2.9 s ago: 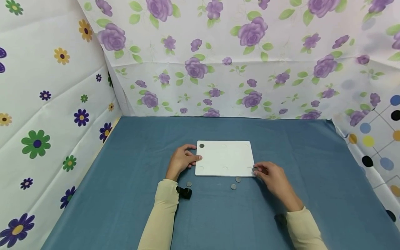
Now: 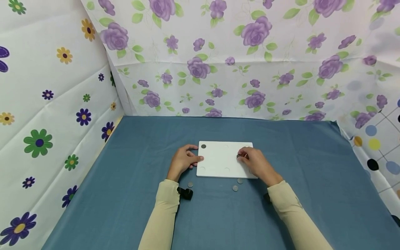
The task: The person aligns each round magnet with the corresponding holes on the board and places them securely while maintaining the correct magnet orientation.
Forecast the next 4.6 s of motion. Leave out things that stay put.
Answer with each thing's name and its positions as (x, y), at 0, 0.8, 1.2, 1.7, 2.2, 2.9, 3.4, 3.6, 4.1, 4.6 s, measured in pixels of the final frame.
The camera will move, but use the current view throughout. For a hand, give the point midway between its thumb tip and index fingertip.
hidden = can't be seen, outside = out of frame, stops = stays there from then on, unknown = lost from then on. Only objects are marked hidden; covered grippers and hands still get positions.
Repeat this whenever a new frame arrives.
round metal magnet: (239, 156) (235, 154) (231, 151) (227, 149) stops
right hand: (234, 157) (230, 156) (227, 152) (223, 148) (221, 145) (222, 146) (225, 145) (230, 145) (247, 145) (249, 151)

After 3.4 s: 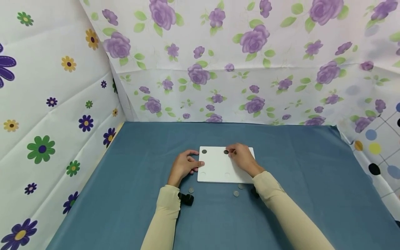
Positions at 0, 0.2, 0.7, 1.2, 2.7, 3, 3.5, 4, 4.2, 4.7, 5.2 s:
left hand: (199, 158) (199, 158) (199, 158) (200, 157) (229, 177) (228, 184) (231, 190) (235, 191) (235, 191) (235, 192) (236, 194)
right hand: (225, 150) (230, 150) (247, 150) (249, 155) stops

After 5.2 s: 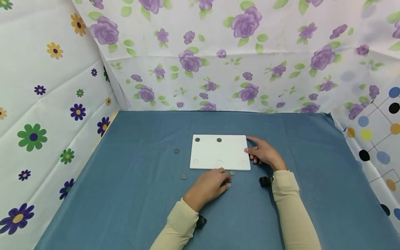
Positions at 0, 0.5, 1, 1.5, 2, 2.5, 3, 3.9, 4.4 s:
round metal magnet: hidden hidden (232, 166) (235, 156) (238, 151) (238, 143) (239, 139) stops
left hand: (227, 182) (225, 178) (231, 165) (233, 155) (236, 151) (236, 142) (238, 138) stops

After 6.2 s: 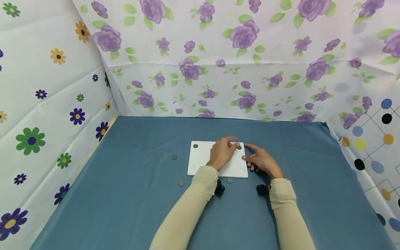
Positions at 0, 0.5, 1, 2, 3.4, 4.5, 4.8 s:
left hand: (235, 141) (227, 146) (205, 143) (174, 156) (173, 159) (176, 157) (178, 158)

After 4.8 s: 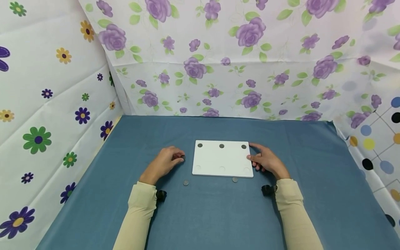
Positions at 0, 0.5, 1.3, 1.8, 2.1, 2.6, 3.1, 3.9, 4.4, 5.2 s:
round metal magnet: (183, 157) (188, 159) (194, 164) (197, 166) stops
left hand: (183, 157) (187, 158) (193, 163) (195, 166) (196, 166) (197, 167) (197, 164) (190, 170) (185, 180) (185, 181)

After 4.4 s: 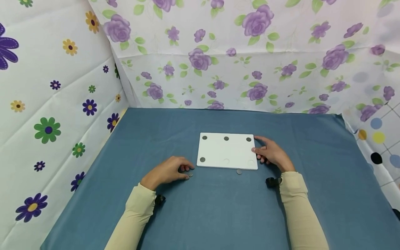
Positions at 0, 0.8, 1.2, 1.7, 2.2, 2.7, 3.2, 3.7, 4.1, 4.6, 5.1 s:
round metal magnet: (191, 174) (190, 174) (193, 174) (198, 171) (205, 166) (209, 163) (217, 161) (223, 160) (226, 160) stops
left hand: (189, 172) (190, 173) (193, 175) (197, 172) (204, 167) (208, 164) (215, 162) (221, 160) (224, 160) stops

